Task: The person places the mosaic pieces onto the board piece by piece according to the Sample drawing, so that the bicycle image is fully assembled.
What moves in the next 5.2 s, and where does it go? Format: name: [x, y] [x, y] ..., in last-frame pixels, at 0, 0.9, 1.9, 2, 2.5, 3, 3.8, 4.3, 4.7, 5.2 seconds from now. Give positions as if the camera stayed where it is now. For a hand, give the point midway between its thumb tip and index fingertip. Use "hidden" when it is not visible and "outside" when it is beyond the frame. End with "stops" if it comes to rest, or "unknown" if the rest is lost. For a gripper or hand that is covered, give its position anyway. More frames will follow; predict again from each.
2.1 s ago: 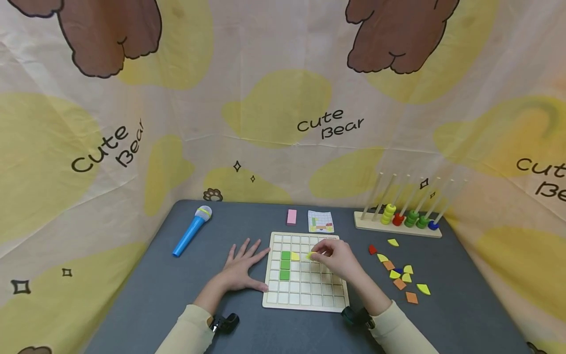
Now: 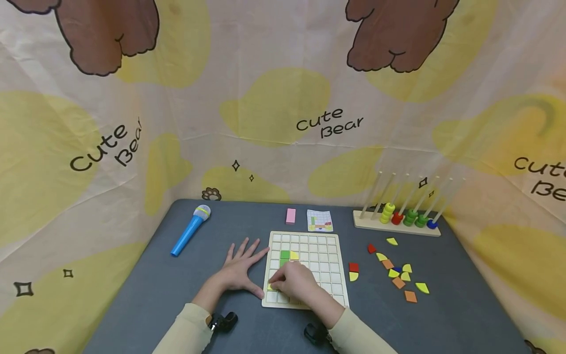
yellow quarter-circle mosaic piece: [392, 241] [392, 241] hidden hidden [391, 241] [394, 241] [390, 237] [377, 234] [362, 240] [335, 255]
right hand: [266, 286] [318, 250] [374, 236] [379, 237] [390, 242] [394, 244] [384, 238] [369, 234] [357, 239] [331, 254]

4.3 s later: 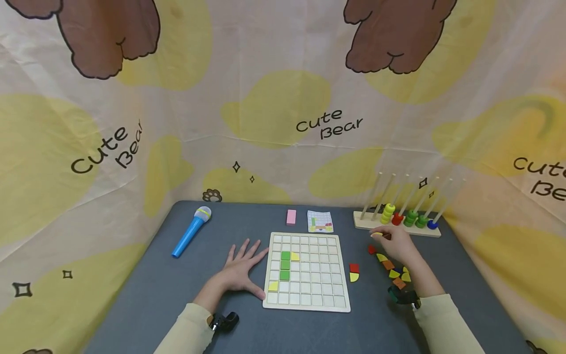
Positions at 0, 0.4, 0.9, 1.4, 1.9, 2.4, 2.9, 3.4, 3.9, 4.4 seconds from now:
yellow quarter-circle mosaic piece: [377, 234] [362, 240] [335, 255] [309, 273] [287, 283] [283, 285] stops
right hand: [369, 234] [357, 239] [332, 254] [306, 274] [283, 282] [280, 286] [279, 285] [302, 265] [333, 260] [348, 278]

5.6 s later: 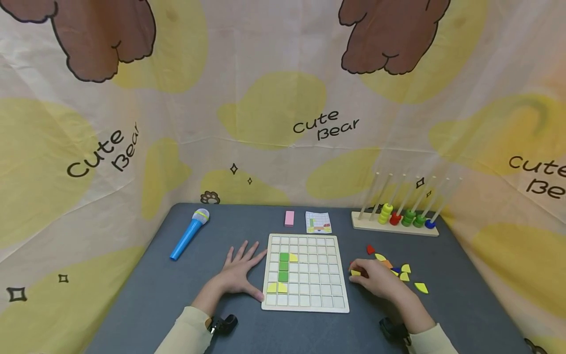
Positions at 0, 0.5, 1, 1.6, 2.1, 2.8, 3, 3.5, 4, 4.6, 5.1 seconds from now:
yellow quarter-circle mosaic piece: [356, 273] [335, 272] [309, 281] [288, 287] [274, 295] stops
right hand: [347, 278] [330, 276] [307, 285] [287, 288] [272, 294] [268, 298] [267, 301] [273, 290] [302, 268] [337, 258] [360, 253]

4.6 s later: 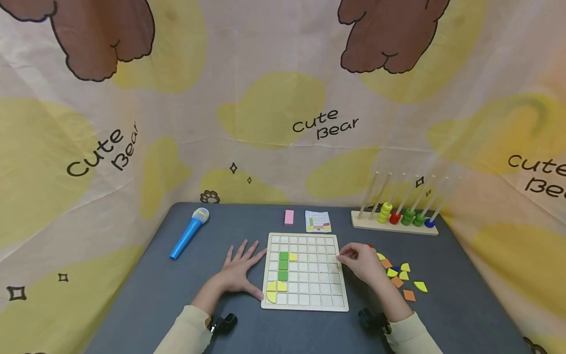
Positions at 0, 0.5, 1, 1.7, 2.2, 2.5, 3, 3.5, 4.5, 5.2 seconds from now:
yellow quarter-circle mosaic piece: [381, 256] hidden hidden [381, 255] [375, 248] [368, 244] [342, 252] [319, 261] [284, 295] [281, 296]
right hand: [336, 257] [359, 252] [372, 254] [382, 259] [372, 249] [360, 245] [338, 254] [314, 265] [280, 294] [278, 300]

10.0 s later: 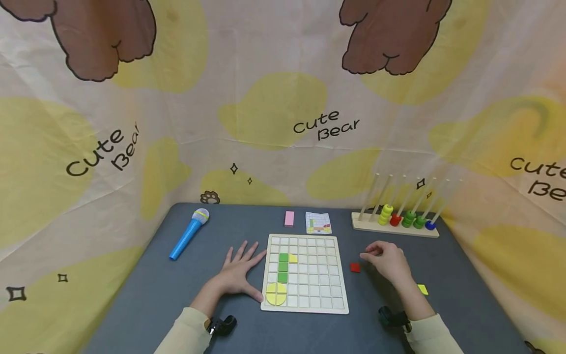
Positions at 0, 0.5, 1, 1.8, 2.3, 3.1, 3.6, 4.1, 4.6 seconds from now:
orange square mosaic piece: hidden [387, 265] [385, 264] [369, 244] [325, 255] [295, 282] [292, 290] stops
right hand: [362, 255] [388, 261] [382, 264] [367, 240] [321, 254] [292, 281] [288, 288] [290, 283] [308, 273]

